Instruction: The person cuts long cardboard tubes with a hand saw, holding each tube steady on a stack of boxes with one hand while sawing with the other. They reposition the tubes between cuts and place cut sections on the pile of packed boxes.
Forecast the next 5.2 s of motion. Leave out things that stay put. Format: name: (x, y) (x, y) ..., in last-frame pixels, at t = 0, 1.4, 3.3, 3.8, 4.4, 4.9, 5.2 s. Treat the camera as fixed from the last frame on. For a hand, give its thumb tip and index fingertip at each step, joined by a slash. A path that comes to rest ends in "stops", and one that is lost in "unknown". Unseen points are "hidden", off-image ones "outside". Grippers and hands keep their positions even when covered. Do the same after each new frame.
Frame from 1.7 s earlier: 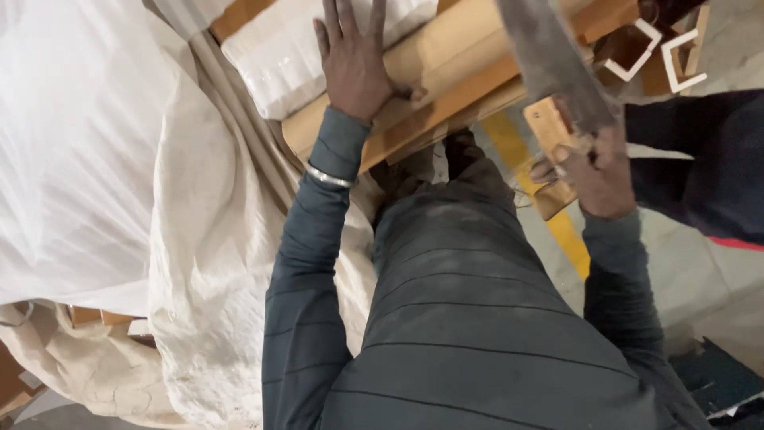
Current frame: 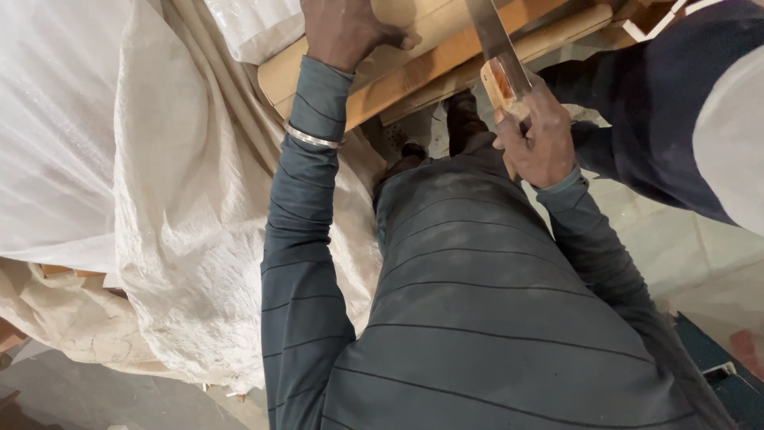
hand saw with wooden handle: (495, 43) (483, 37) (459, 13) (471, 10) outside outside outside
long thick cardboard tube: (418, 26) (405, 33) hidden hidden outside outside outside
left hand: (410, 35)/(372, 2) (405, 36)/(370, 33) unknown
right hand: (500, 113)/(507, 65) (490, 107)/(490, 69) (458, 74)/(467, 25) (468, 72)/(478, 24) (465, 72)/(473, 23) (464, 80)/(480, 33) (461, 84)/(473, 30)

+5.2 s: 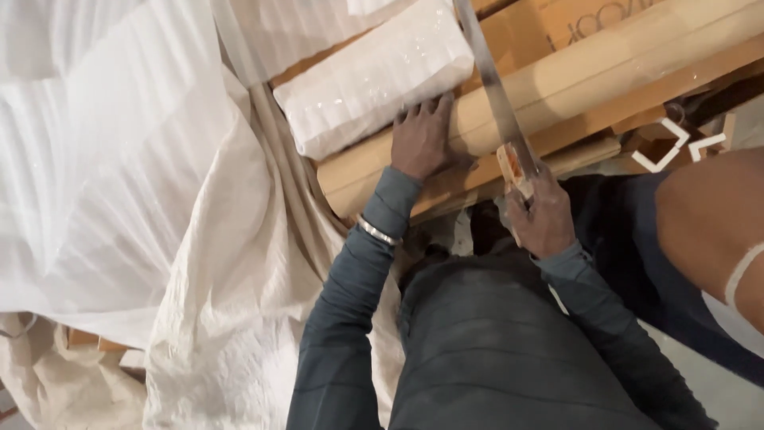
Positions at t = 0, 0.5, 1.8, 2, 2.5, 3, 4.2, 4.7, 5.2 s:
long thick cardboard tube: (537, 96) (551, 96) (585, 85) (585, 85) (585, 85) (585, 85) (585, 85) (585, 85) (573, 96)
white foam-wrapped package: (374, 79) (374, 79) (376, 50) (339, 37) (344, 46) (334, 23) outside outside (300, 16)
left hand: (473, 166)/(446, 92) (472, 173)/(445, 97) (364, 121)/(316, 40) (341, 110)/(279, 50) (324, 126)/(270, 71) (449, 146)/(420, 86) (335, 20)/outside outside (481, 181)/(466, 109)
right hand: (511, 191)/(522, 150) (505, 194)/(517, 155) (508, 190)/(516, 152) (506, 188)/(515, 150) (506, 185)/(514, 145) (509, 183)/(516, 143) (509, 198)/(521, 162) (514, 201)/(524, 164) (527, 192)/(535, 163)

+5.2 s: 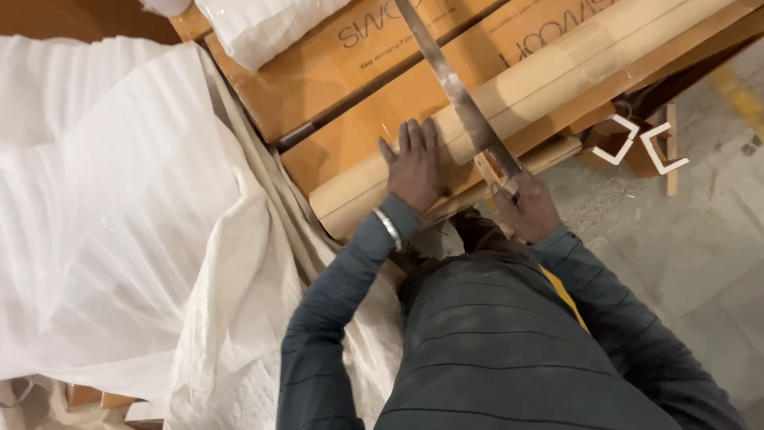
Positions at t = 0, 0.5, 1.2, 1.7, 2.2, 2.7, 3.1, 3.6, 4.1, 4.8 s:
hand saw with wooden handle: (467, 110) (466, 117) (471, 125) (467, 125) (470, 127) (464, 116) (466, 121) (482, 143) (478, 113) (488, 139)
long thick cardboard tube: (519, 98) (483, 116) (506, 123) (497, 119) (494, 117) (491, 120) (489, 119) (465, 128) (459, 127) (481, 127)
left hand: (451, 187)/(428, 121) (427, 157)/(421, 121) (432, 153)/(422, 113) (424, 144)/(422, 109) (424, 139)/(421, 106) (425, 139)/(423, 97) (423, 138)/(424, 99) (422, 138)/(423, 103) (435, 142)/(431, 103) (450, 159)/(435, 108)
right hand: (495, 192)/(498, 165) (488, 194)/(495, 172) (488, 179)/(506, 137) (481, 174)/(485, 140) (486, 175)/(501, 141) (474, 156)/(495, 131) (473, 162)/(497, 140) (498, 190)/(518, 162) (477, 145)/(492, 122) (501, 185)/(520, 152)

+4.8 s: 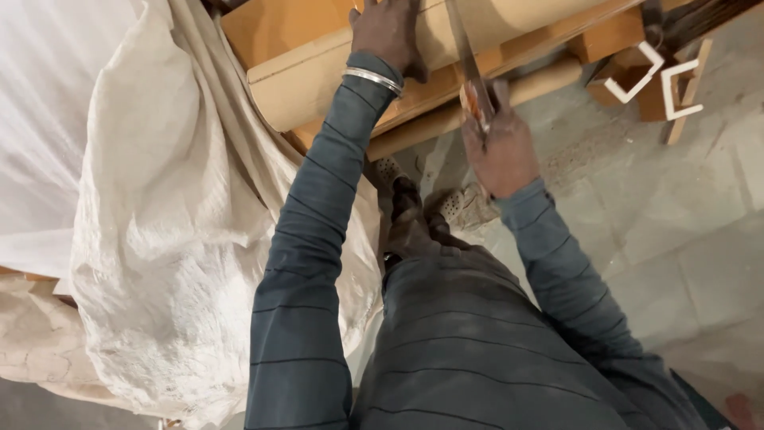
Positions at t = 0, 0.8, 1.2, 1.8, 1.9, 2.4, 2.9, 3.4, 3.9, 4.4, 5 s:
hand saw with wooden handle: (464, 54) (462, 52) (473, 79) (473, 30) (470, 29) (470, 24) (465, 42) (496, 59) (474, 69) (477, 76) (478, 43)
long thick cardboard tube: (454, 29) (476, 33) (479, 33) (491, 28) (490, 27) (496, 26) (497, 33) (482, 35) (485, 35) (477, 39) (493, 36)
left hand: (421, 76)/(415, 2) (412, 54)/(421, 0) (425, 78)/(426, 5) (418, 46)/outside (420, 44)/outside (421, 52)/(428, 7) (425, 76)/(427, 8) (427, 81)/(427, 6) (429, 85)/(429, 7) (432, 80)/(434, 5) (436, 73)/outside
right hand: (466, 114)/(499, 80) (460, 113)/(489, 76) (473, 150)/(507, 119) (463, 81)/(494, 65) (462, 79)/(497, 47) (465, 76)/(498, 33) (456, 106)/(489, 75) (477, 125)/(498, 98) (463, 137)/(485, 104) (469, 144)/(507, 110) (471, 98)/(513, 61)

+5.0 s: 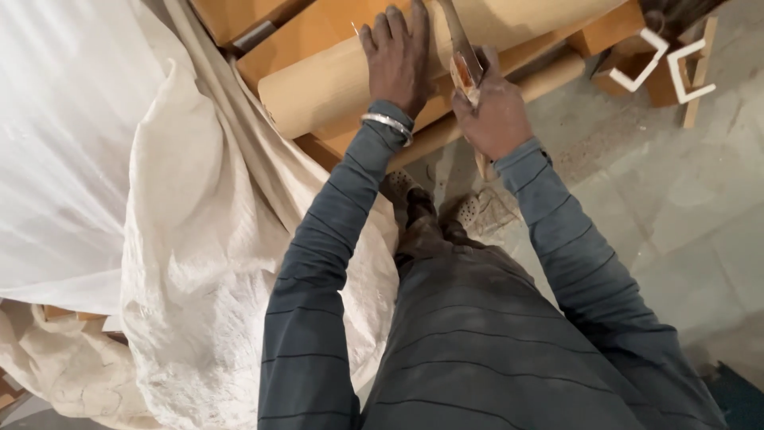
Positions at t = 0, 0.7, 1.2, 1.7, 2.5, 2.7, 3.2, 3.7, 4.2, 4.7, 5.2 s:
hand saw with wooden handle: (458, 36) (449, 37) (456, 60) (460, 66) (459, 35) (450, 36) (457, 61) (449, 42) (431, 78) (457, 82) (459, 82)
long thick cardboard tube: (472, 26) (478, 26) (485, 28) (470, 29) (485, 20) (488, 23) (473, 35) (466, 32) stops
left hand: (422, 72)/outside (426, 83)/(413, 18) (428, 89)/(413, 19) (429, 82)/(415, 15) (418, 57)/(415, 2) (424, 78)/(412, 18) (426, 88)/(413, 13) (409, 69)/(405, 13) (414, 72)/(403, 14) (419, 87)/(401, 17) (419, 83)/(403, 20)
right hand: (459, 91)/(496, 48) (451, 102)/(476, 59) (450, 128)/(467, 91) (462, 131)/(483, 92) (454, 97)/(480, 55) (451, 98)/(478, 58) (459, 124)/(485, 84) (446, 95)/(483, 55) (438, 147)/(457, 112) (457, 151)/(469, 122) (460, 152)/(472, 121)

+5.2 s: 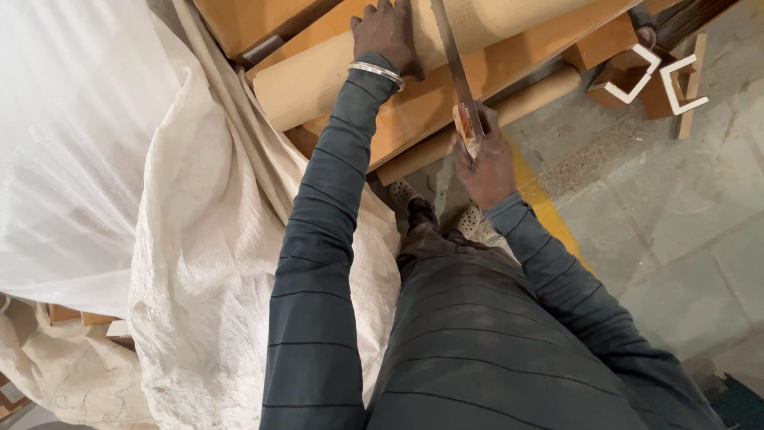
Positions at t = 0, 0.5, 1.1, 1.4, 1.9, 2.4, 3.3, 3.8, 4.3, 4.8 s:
hand saw with wooden handle: (456, 67) (447, 41) (436, 21) (452, 68) (445, 74) (455, 74) (455, 72) (448, 44) (449, 68) (458, 65)
long thick cardboard tube: (463, 21) (464, 28) (471, 21) (476, 20) (477, 35) (464, 37) (451, 44) (464, 36) (485, 39) (489, 35)
left hand: (417, 74)/(401, 12) (423, 75)/(409, 9) (399, 60)/(400, 6) (403, 72)/(395, 3) (418, 93)/(404, 31) (416, 91)/(401, 27) (424, 87)/(414, 32) (406, 64)/(409, 5) (424, 89)/(416, 11) (426, 89)/(415, 9)
right hand: (458, 138)/(470, 106) (448, 105)/(480, 67) (439, 86)/(468, 43) (449, 144)/(467, 108) (447, 148)/(460, 115) (454, 151)/(466, 117) (453, 127)/(463, 95) (446, 105)/(479, 69) (452, 141)/(470, 107) (451, 137)/(462, 101)

